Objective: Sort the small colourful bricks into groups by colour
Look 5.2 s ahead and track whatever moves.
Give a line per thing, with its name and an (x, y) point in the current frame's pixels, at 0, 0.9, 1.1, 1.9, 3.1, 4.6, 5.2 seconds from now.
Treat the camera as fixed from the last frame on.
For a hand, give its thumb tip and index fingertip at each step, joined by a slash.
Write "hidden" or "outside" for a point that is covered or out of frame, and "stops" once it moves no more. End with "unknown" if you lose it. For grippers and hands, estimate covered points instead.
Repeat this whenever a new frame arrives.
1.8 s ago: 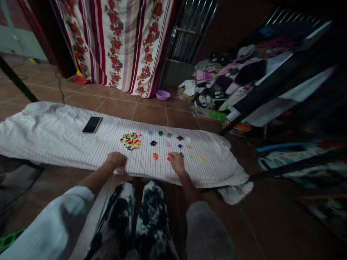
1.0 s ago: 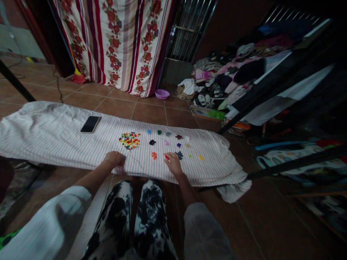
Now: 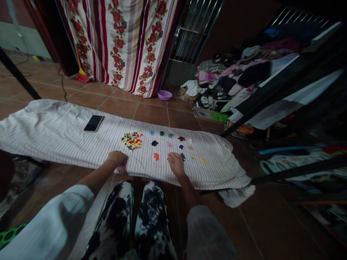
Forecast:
small red brick: hidden hidden hidden (140, 141) (168, 157) hidden hidden
right hand: (170, 157)/(167, 155) (143, 143)/(141, 142) (140, 141)/(140, 140) (141, 141)/(140, 141) (173, 159)/(169, 159) (144, 148)/(141, 147) (139, 141)/(138, 142)

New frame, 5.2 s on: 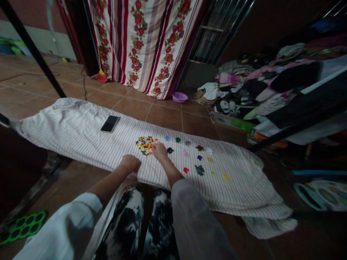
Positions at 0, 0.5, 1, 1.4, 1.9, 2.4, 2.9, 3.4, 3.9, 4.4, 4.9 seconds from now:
small red brick: hidden (151, 146) (154, 147) (172, 154) (185, 165) (186, 167) hidden hidden hidden hidden hidden
right hand: (153, 147)/(151, 147) (152, 146)/(152, 147) (156, 149)/(154, 148) (176, 158)/(171, 155) (189, 167)/(184, 165) (190, 171)/(184, 165) (188, 166)/(183, 163) (169, 158)/(163, 157) (151, 149)/(147, 149) (150, 145)/(149, 146) (148, 144)/(148, 145)

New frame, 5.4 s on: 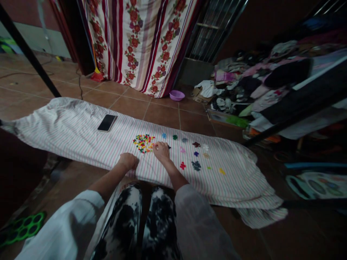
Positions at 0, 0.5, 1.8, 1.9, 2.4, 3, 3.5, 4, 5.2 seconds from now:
small red brick: (154, 146) (184, 164) (181, 167) (181, 168) hidden hidden hidden hidden hidden
right hand: (155, 146)/(154, 148) (187, 165)/(184, 165) (181, 169)/(178, 164) (180, 169)/(178, 164) (186, 173)/(185, 168) (185, 179)/(180, 173) (181, 178)/(178, 176) (181, 179)/(179, 174) (169, 165)/(168, 159)

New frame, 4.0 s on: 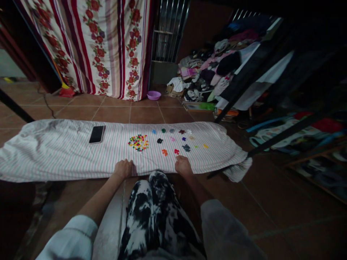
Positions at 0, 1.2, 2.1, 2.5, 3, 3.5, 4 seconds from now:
left hand: (130, 167)/(131, 164) (157, 183)/(157, 177) (157, 179)/(158, 171) (148, 168)/(147, 159) (145, 154)/(137, 145) (146, 145)/(140, 136) (151, 141)/(149, 137)
right hand: (178, 163)/(175, 160) (165, 155)/(163, 151) (170, 159)/(164, 154) (171, 159)/(165, 156) stops

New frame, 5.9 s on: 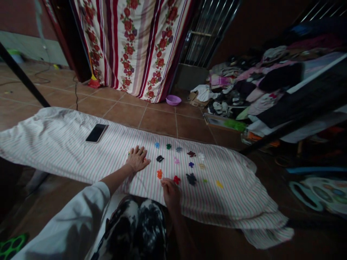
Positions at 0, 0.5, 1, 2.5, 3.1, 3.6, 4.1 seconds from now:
left hand: (150, 161)/(147, 152) (140, 169)/(143, 160) (135, 165)/(130, 154) (135, 170)/(137, 160) (140, 167)/(142, 157) (136, 168)/(140, 160) unknown

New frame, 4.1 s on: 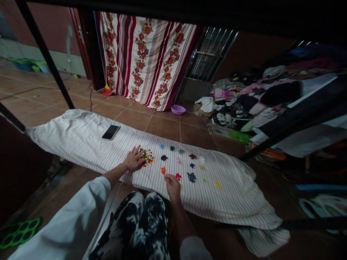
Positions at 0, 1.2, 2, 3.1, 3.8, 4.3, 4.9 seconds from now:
small red brick: hidden hidden hidden (148, 158) (178, 175) (178, 178) hidden
right hand: (167, 178)/(164, 178) (160, 170)/(158, 168) (152, 161)/(150, 159) (149, 159)/(147, 159) (181, 178)/(179, 176) (180, 182)/(178, 178) (175, 180)/(179, 176)

